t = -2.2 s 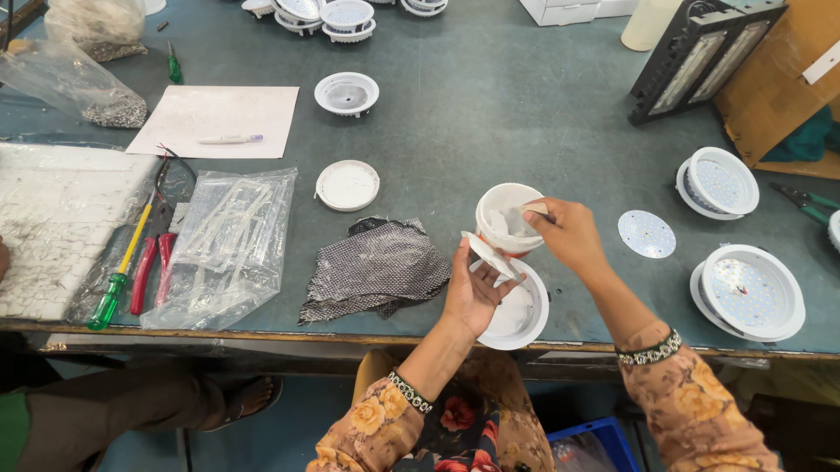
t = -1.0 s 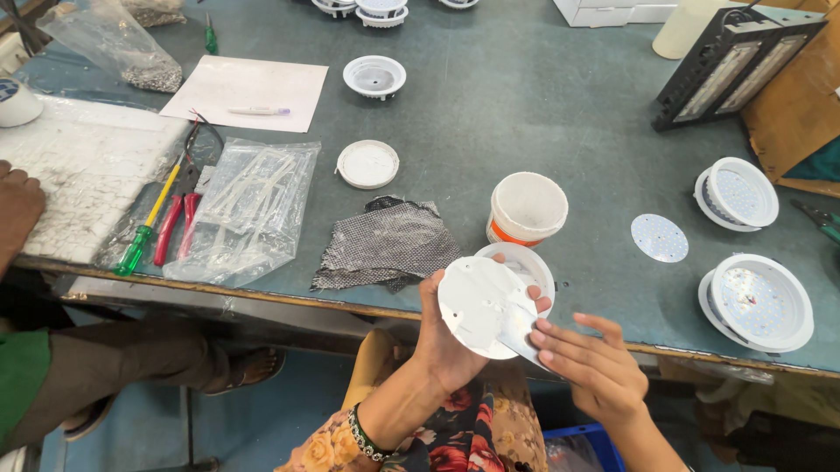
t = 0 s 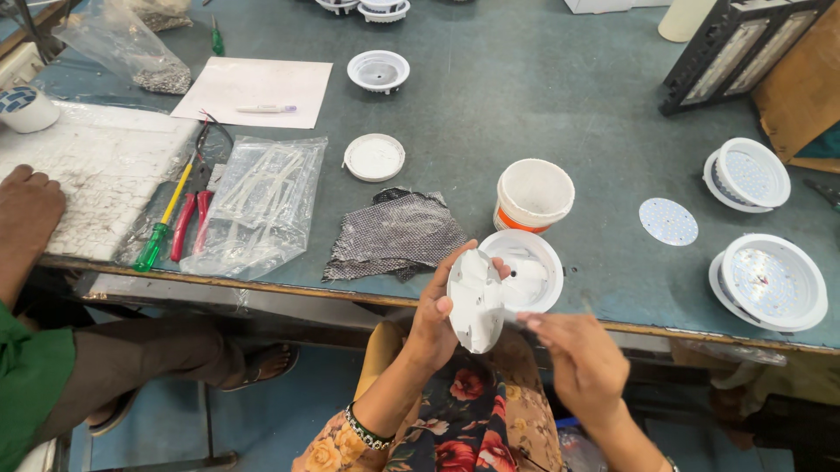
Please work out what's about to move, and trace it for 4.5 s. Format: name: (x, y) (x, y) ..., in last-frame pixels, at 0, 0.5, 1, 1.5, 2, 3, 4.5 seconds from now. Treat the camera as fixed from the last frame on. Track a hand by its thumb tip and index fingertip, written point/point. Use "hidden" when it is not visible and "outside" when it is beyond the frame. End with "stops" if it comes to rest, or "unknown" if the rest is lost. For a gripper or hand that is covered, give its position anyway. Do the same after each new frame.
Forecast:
flat metal scraper: (514, 316) (502, 320) (524, 315) (541, 312) (514, 289) (534, 295) (610, 315)
round LED board: (475, 300) (468, 292) (480, 297) (464, 294) (479, 306) (450, 283) (522, 272)
left hand: (449, 300)/(475, 243) (445, 298)/(461, 237) (461, 303)/(468, 252) (433, 302)/(457, 244) (469, 339)/(476, 253) (422, 290)/(454, 237) (528, 305)/(546, 257)
right hand: (545, 326)/(535, 316) (533, 335)/(519, 323) (548, 314)/(531, 297) (566, 335)/(568, 322) (533, 304)/(534, 289) (550, 308)/(554, 294) (633, 329)/(634, 316)

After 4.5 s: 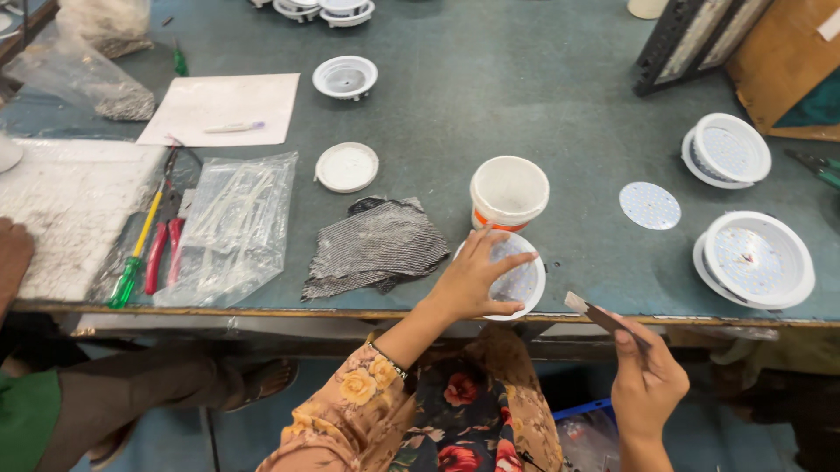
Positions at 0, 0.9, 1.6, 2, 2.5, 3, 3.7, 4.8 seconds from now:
flat metal scraper: (597, 316) (624, 328) (629, 331) (686, 351) (747, 389) (707, 357) (651, 323) (574, 209)
round LED board: (507, 275) (498, 276) (496, 277) (532, 301) (582, 136) stops
white round lamp housing: (503, 275) (503, 275) (503, 275) (534, 301) (582, 135) stops
white round lamp housing: (345, 77) (345, 77) (345, 77) (345, 77) (345, 77) (345, 77) (341, 77) (460, 299)
left hand: (515, 309)/(529, 259) (511, 328)/(498, 285) (460, 268)/(441, 249) (494, 291)/(493, 295) (615, 290)/(615, 282) (413, 190)/(415, 183) (352, 124)/(344, 96) (448, 331)/(454, 324)
right hand: (621, 329)/(621, 315) (646, 337)/(645, 326) (658, 342)/(654, 330) (717, 359)/(709, 349) (781, 406)/(774, 394) (733, 369)/(727, 360) (666, 308)/(666, 302) (594, 213)/(594, 203)

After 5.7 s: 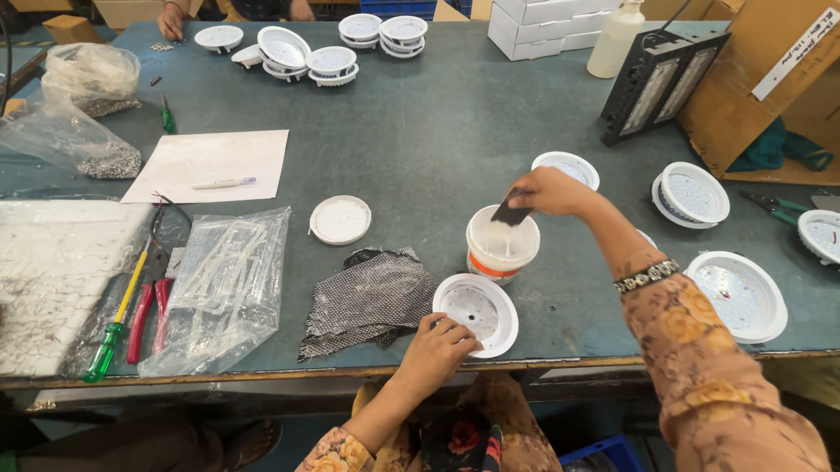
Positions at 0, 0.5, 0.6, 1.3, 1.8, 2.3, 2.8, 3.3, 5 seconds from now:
flat metal scraper: (511, 214) (535, 213) (536, 213) (467, 298) (461, 310) (467, 300) (475, 305) (463, 315) hidden
white round lamp housing: (474, 316) (471, 317) (476, 311) (470, 311) (471, 310) (469, 312) (471, 313) (469, 311) (438, 289)
left hand: (467, 351)/(477, 347) (440, 315)/(427, 299) (439, 306)/(428, 294) (439, 303)/(439, 291) stops
right hand: (514, 205)/(507, 204) (540, 213)/(533, 202) (546, 216)/(538, 204) (484, 312)/(470, 300) (478, 332)/(462, 325) (490, 300)/(479, 292) (489, 306)/(479, 301) (486, 313)/(469, 307) unknown

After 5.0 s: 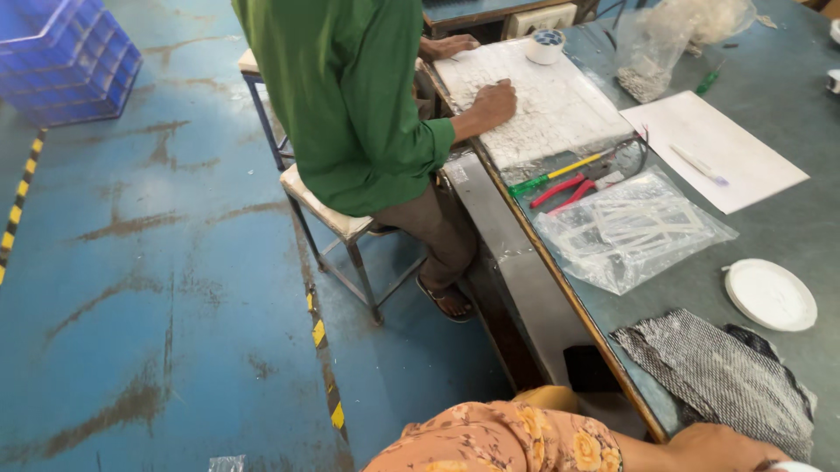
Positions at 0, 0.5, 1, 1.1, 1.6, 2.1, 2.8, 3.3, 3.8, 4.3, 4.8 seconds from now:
white round lamp housing: (791, 467) outside outside outside outside outside outside outside outside stops
left hand: (773, 468)/(782, 461) outside outside outside outside outside outside/(722, 463) outside/(777, 465) outside/(779, 458) outside/(782, 461) outside/(789, 459)

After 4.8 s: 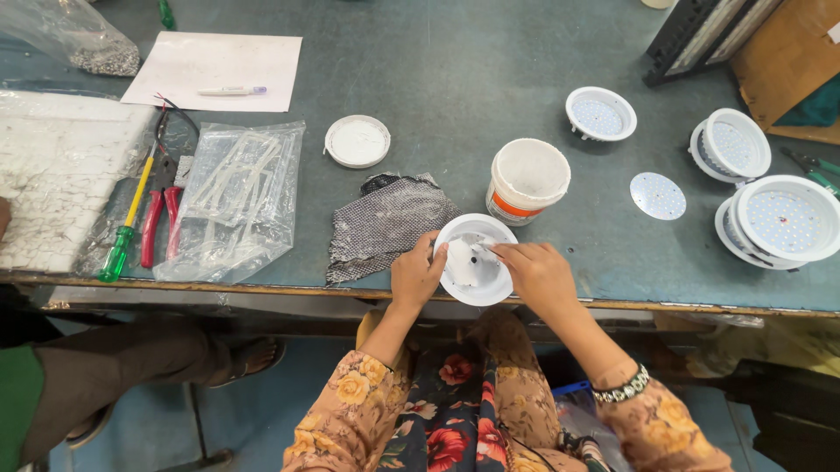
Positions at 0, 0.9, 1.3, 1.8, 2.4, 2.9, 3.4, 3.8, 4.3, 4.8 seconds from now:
flat metal scraper: (487, 250) (474, 245) (469, 262) (476, 243) (523, 263) (547, 151) (522, 182) (552, 160) (493, 241) (490, 272)
white round lamp housing: (476, 260) (474, 258) (477, 256) (475, 255) (474, 242) (484, 252) stops
left hand: (446, 245)/(441, 231) (445, 244)/(440, 234) (444, 244)/(442, 232) (443, 242)/(440, 229) (447, 262)/(438, 256) (452, 241)/(448, 229) stops
right hand: (505, 260)/(497, 248) (496, 257)/(485, 246) (488, 285)/(471, 269) (498, 255)/(482, 247) (540, 263)/(534, 255) (560, 148)/(558, 140) (518, 176)/(514, 174) (563, 151)/(557, 148) (516, 250)/(503, 238) (521, 278)/(505, 268)

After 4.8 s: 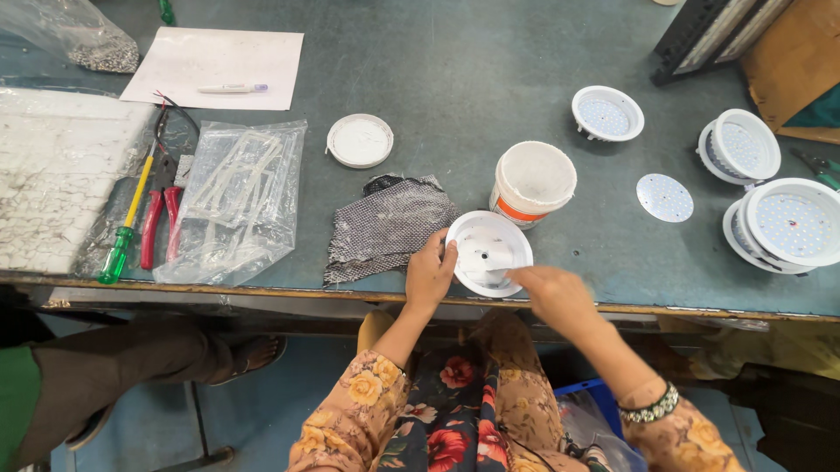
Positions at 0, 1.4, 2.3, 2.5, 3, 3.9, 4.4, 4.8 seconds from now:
flat metal scraper: (496, 275) (503, 257) (502, 283) (534, 253) (741, 316) (783, 348) (805, 388) (776, 401)
round LED board: (664, 197) (664, 197) (664, 197) (664, 197) (664, 197) (635, 286) (646, 330) (627, 364)
left hand: (454, 244)/(451, 230) (454, 245)/(450, 233) (455, 245)/(451, 231) (455, 242)/(451, 230) (588, 303)/(582, 288) (637, 333)/(632, 285) (639, 312)/(655, 293) (604, 358)/(643, 320)
right hand: (528, 282)/(512, 272) (527, 264)/(514, 254) (531, 284)/(512, 274) (562, 260)/(558, 250) (744, 323)/(741, 315) (769, 357)/(768, 345) (795, 375)/(789, 368) (761, 371)/(751, 368)

